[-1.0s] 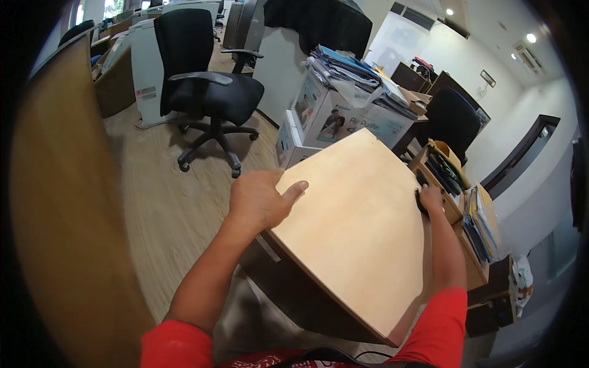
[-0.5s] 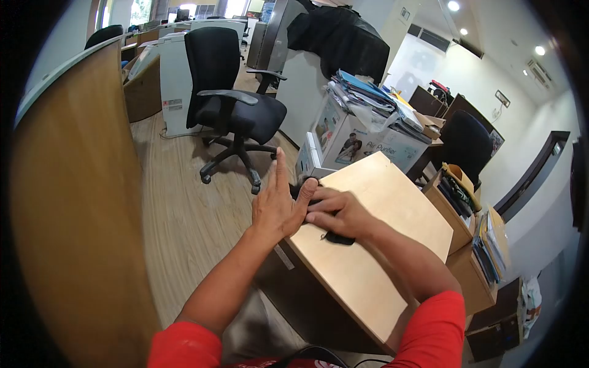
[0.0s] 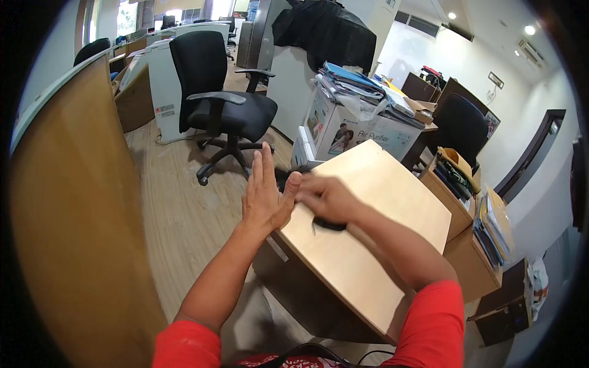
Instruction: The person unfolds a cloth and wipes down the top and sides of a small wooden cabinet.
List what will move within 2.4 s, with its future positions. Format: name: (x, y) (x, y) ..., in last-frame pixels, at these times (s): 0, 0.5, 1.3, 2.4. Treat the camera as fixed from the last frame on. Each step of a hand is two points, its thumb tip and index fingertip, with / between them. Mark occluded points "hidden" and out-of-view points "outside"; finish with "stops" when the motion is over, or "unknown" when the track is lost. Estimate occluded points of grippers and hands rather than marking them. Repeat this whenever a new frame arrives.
black cloth: (313, 198) (343, 176) (357, 175) (340, 186)
left hand: (302, 178)/(262, 146) (298, 180)/(262, 148) (299, 176)/(291, 179) (298, 176)/(276, 160)
right hand: (304, 196)/(296, 195) (337, 172)/(332, 173) (354, 187)/(351, 176) (337, 208)/(333, 197)

